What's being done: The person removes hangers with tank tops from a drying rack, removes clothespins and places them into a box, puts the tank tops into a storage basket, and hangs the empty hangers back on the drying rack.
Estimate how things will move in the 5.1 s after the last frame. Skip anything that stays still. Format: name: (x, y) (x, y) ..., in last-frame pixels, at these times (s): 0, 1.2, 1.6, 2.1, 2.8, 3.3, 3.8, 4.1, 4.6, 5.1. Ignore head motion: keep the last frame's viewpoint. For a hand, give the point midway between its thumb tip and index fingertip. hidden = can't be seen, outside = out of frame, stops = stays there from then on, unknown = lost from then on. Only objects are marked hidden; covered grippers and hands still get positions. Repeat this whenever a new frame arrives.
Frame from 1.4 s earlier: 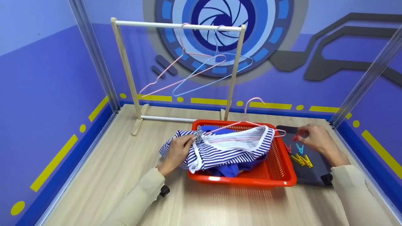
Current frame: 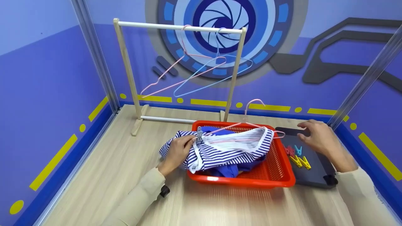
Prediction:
gray clothespin: (199, 136) (199, 136) (199, 136) (199, 137) (199, 129) (218, 120) (249, 115) (277, 117) (301, 128) (304, 148)
right hand: (299, 133) (220, 131) (203, 133) (201, 135) (201, 130) (218, 123) (253, 115) (279, 116) (301, 130) (306, 148)

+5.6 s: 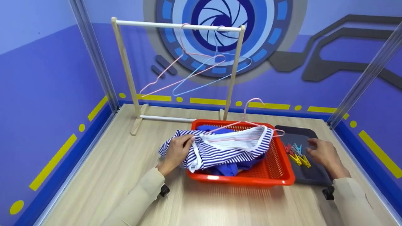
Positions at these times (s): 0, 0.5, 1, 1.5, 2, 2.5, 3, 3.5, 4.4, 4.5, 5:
left hand: (197, 140) (197, 140) (197, 140) (197, 140) (197, 141) (197, 141) (197, 140) (196, 140) (198, 140) (199, 139) (204, 136)
right hand: (308, 147) (293, 132) (271, 131) (270, 132) (278, 133) (287, 135) (291, 138) (289, 141) (284, 136) stops

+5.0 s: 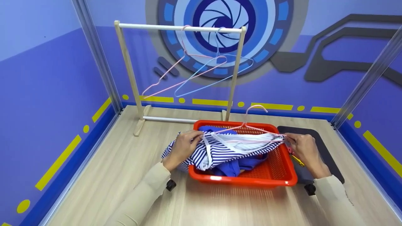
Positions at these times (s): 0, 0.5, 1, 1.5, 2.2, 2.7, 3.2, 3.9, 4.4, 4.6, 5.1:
pink wire hanger: (244, 128) (250, 128) (252, 127) (250, 122) (242, 127) (227, 120) (216, 112) (179, 87) (141, 73) (128, 67) (119, 67)
blue and white striped tank top: (222, 150) (219, 150) (215, 150) stops
left hand: (206, 137) (196, 136) (184, 140) (188, 133) (192, 137) (180, 135) (166, 132) (129, 122) (99, 118) (89, 117) (82, 115)
right hand: (286, 139) (292, 139) (296, 137) (293, 137) (284, 137) (281, 142) stops

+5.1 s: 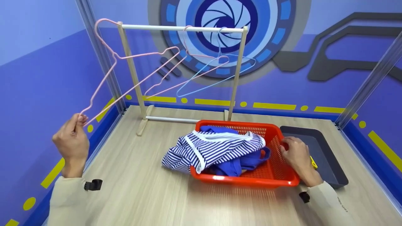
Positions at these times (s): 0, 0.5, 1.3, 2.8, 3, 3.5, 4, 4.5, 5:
pink wire hanger: (122, 68) (133, 64) (145, 57) (151, 62) stops
blue and white striped tank top: (214, 150) (214, 150) (214, 150) (214, 150) (214, 150) (214, 150) (215, 149) (217, 149) (232, 150)
left hand: (86, 116) (98, 108) (115, 95) (135, 96) (151, 103) (183, 132) (196, 149) (205, 140) (236, 152)

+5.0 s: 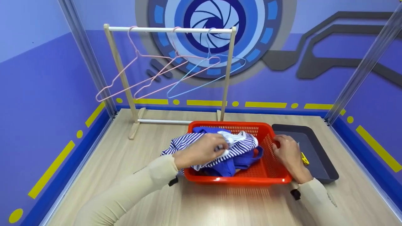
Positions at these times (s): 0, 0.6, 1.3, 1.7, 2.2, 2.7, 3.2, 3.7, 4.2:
blue and white striped tank top: (225, 151) (220, 153) (208, 153) (209, 153) (211, 150) (216, 144) (223, 148) (228, 152) (228, 153)
left hand: (229, 152) (223, 155) (184, 150) (183, 154) (177, 141) (193, 125) (217, 131) (225, 155) (224, 161)

